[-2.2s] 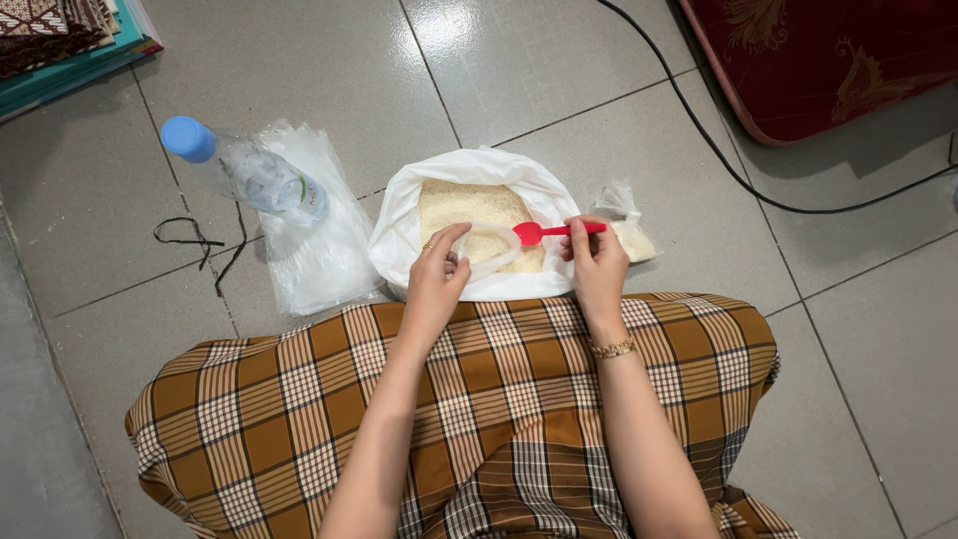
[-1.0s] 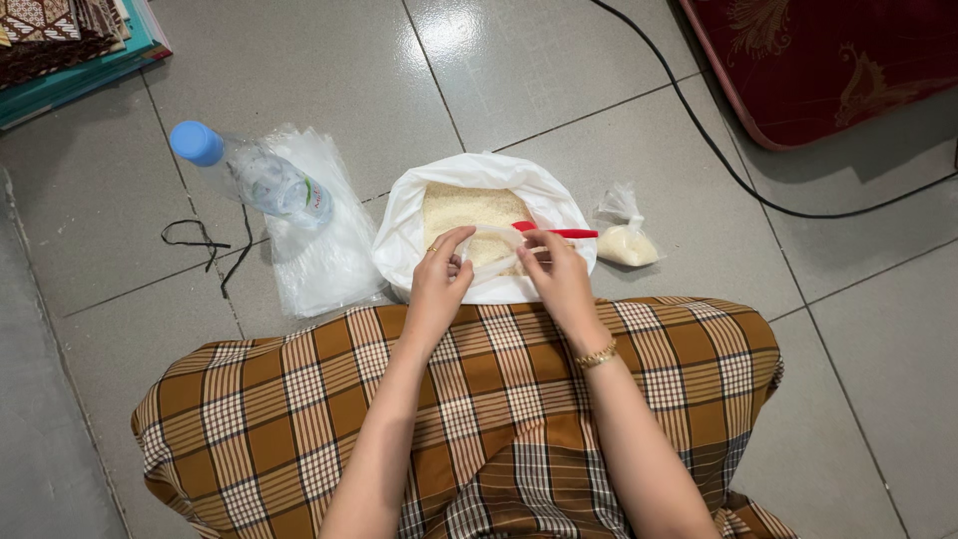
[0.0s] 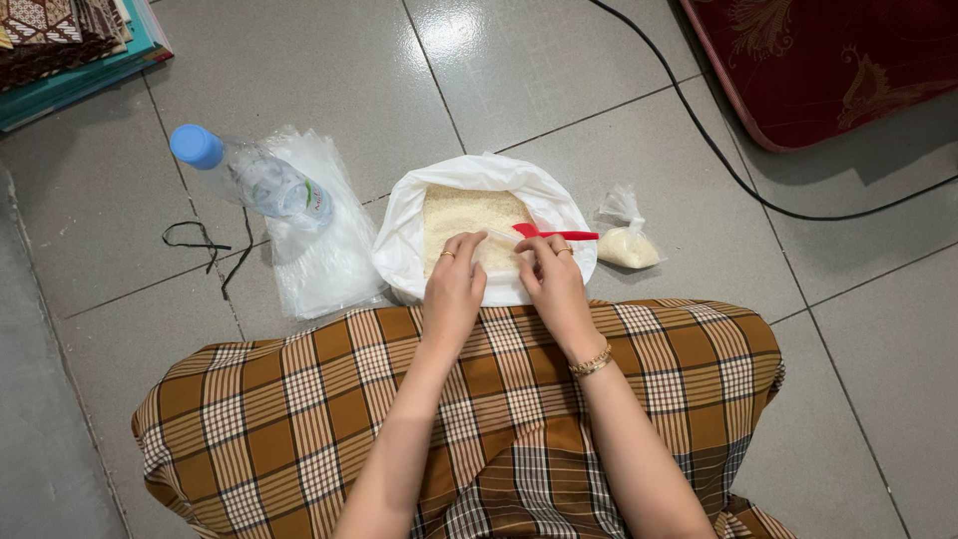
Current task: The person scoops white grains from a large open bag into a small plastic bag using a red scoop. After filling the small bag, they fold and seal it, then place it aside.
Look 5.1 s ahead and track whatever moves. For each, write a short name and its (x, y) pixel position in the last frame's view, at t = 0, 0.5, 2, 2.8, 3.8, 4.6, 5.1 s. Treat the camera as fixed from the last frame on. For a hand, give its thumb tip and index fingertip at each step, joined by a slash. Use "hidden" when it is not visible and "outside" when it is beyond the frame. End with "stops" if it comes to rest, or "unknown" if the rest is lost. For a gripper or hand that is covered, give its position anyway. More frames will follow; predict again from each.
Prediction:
red plastic spoon: (552, 234) (552, 234) (557, 239) (551, 244) (506, 252) (516, 244) (560, 242)
small clear plastic bag with rolled rim: (498, 256) (497, 254) (462, 243) (458, 239) (488, 252) (475, 244) (463, 235)
left hand: (477, 264)/(481, 232) (468, 262)/(475, 239) (441, 253)/(434, 227) (440, 253)/(432, 220) (476, 263)/(473, 229) (463, 259)/(458, 224) (446, 248)/(436, 215)
right hand: (520, 263)/(521, 251) (520, 261)/(514, 248) (578, 231)/(569, 232) (590, 228)/(572, 236) (522, 250)/(515, 244) (548, 245)/(536, 241) (595, 230)/(581, 235)

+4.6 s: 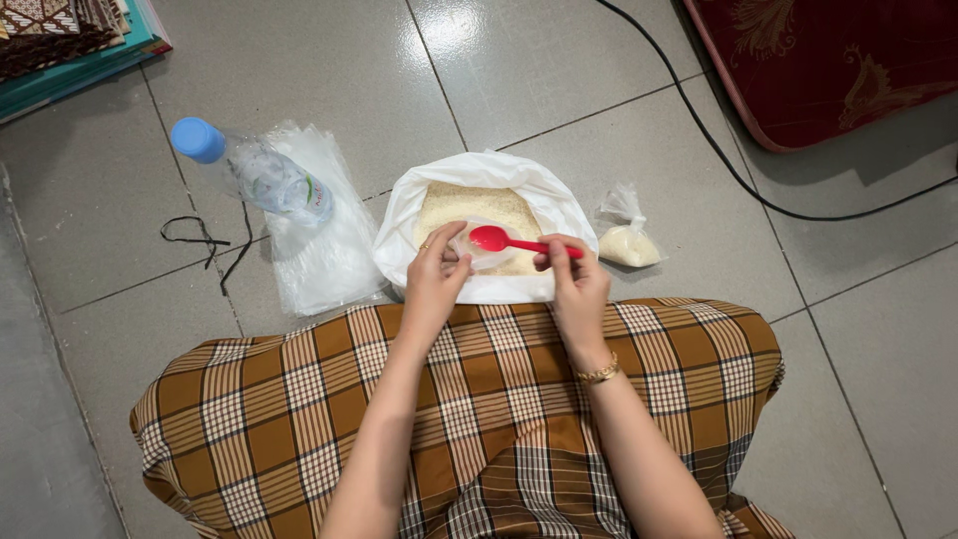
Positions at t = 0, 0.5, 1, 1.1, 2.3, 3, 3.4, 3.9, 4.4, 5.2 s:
red plastic spoon: (522, 244) (567, 242) (537, 248) (545, 245) (520, 248) (525, 246) (528, 244) (577, 241) (543, 243) (557, 238)
small clear plastic bag with rolled rim: (481, 244) (469, 235) (469, 235) (469, 235) (500, 253) (498, 251) (493, 248) (476, 233) (470, 229) (475, 236)
left hand: (469, 258)/(464, 224) (452, 248)/(443, 214) (450, 248)/(441, 214) (450, 249)/(441, 215) (489, 264)/(484, 228) (486, 261)/(482, 225) (481, 259)/(478, 223) (457, 250)/(449, 213) (451, 246)/(443, 209) (457, 254)/(448, 215)
right hand: (555, 245)/(542, 241) (601, 231)/(587, 235) (558, 240)/(548, 243) (573, 233)/(561, 239) (542, 244)/(531, 241) (556, 240)/(541, 240) (557, 243)/(545, 240) (606, 233)/(594, 236) (563, 237)/(555, 238) (598, 229)/(580, 232)

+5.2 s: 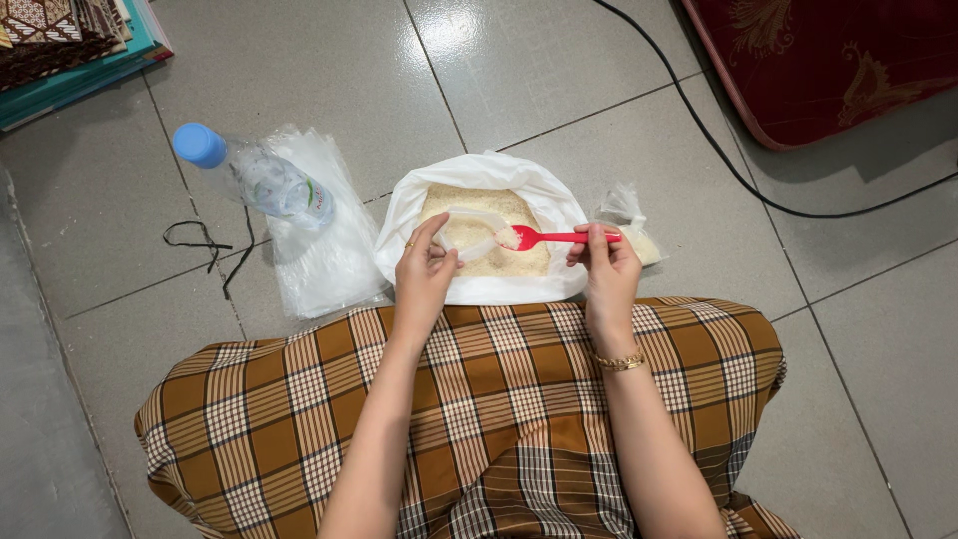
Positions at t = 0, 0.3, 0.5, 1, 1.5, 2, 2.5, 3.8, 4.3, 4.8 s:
red plastic spoon: (555, 237) (531, 230) (519, 231) (489, 251) (521, 241) (569, 239) (556, 246) (514, 237) (547, 233) (566, 235)
right hand: (597, 227)/(579, 231) (562, 225)/(550, 223) (534, 238)/(531, 230) (501, 279)/(497, 264) (538, 253)/(533, 243) (592, 232)/(583, 234) (581, 233)/(568, 238) (530, 252)/(525, 240) (590, 231)/(570, 232) (592, 229)/(581, 230)

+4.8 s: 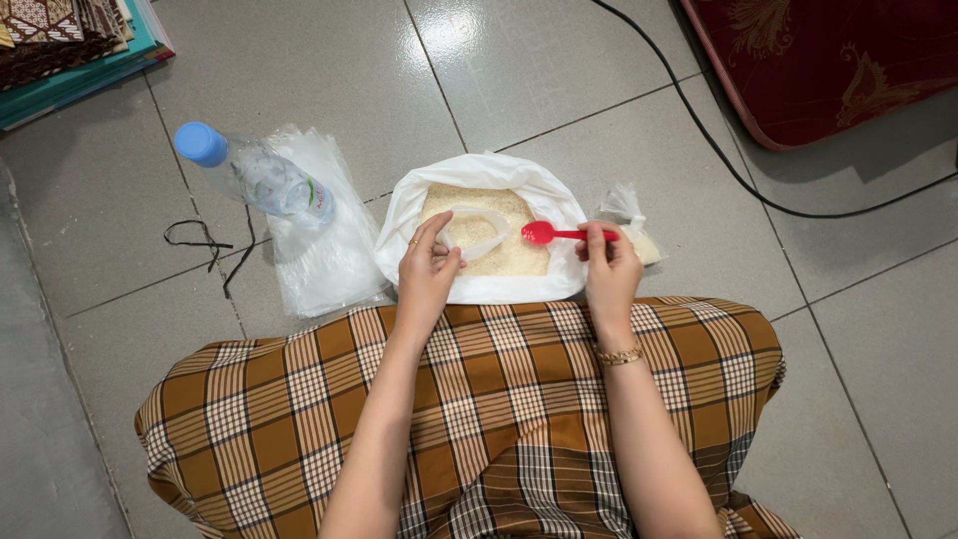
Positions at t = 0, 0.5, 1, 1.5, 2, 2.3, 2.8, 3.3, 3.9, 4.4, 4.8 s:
red plastic spoon: (567, 234) (546, 243) (561, 243) (532, 235) (507, 232) (516, 230) (576, 236) (536, 253) (553, 249) (526, 236) (493, 240)
right hand: (593, 228)/(582, 229) (569, 233)/(559, 237) (603, 226)/(585, 235) (568, 228)/(552, 229) (528, 241)/(520, 232) (538, 241)/(531, 232) (618, 224)/(599, 230) (550, 243)/(544, 247) (590, 233)/(573, 242) (561, 230)/(545, 232) (515, 237)/(504, 233)

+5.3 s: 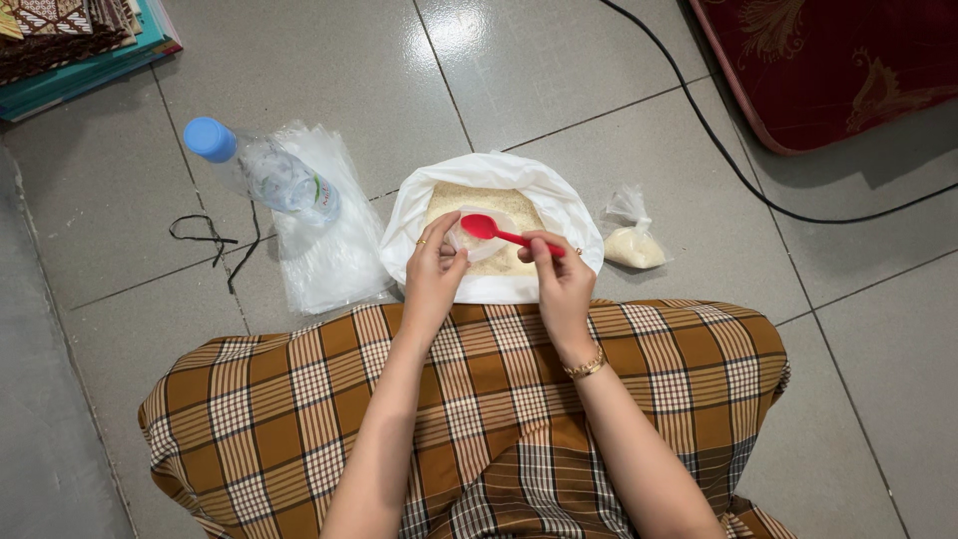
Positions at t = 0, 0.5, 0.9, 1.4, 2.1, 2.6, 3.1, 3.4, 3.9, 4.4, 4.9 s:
red plastic spoon: (510, 237) (499, 240) (548, 232) (561, 244) (555, 249) (539, 234) (515, 239) (521, 236) (573, 230) (561, 235) (544, 246)
right hand: (536, 242)/(527, 235) (523, 237)/(513, 234) (586, 226)/(570, 228) (580, 232)/(573, 237) (593, 231)/(577, 240) (578, 228)/(560, 230) (539, 240)/(530, 235) (539, 244)/(532, 237) (615, 226)/(597, 228) (581, 229)/(572, 231) (564, 236)/(553, 240)

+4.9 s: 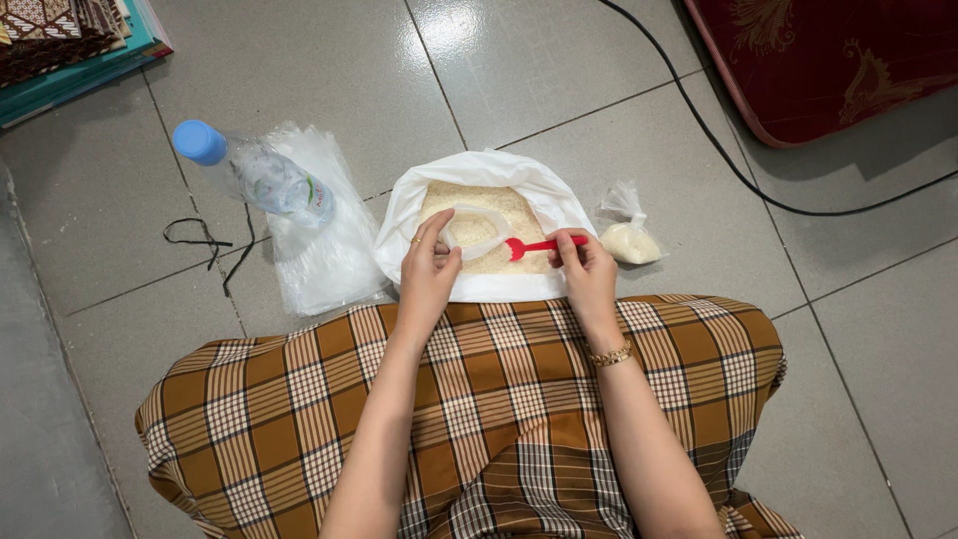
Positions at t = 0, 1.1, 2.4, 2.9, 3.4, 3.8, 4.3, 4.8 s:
red plastic spoon: (542, 246) (518, 234) (516, 233) (502, 233) (516, 236) (557, 230) (564, 244) (560, 246)
right hand: (562, 235)/(550, 239) (553, 230)/(538, 228) (551, 230)/(536, 229) (535, 231)/(520, 230) (547, 230)/(534, 230) (597, 222)/(581, 225) (571, 237)/(571, 238) (593, 227)/(578, 237)

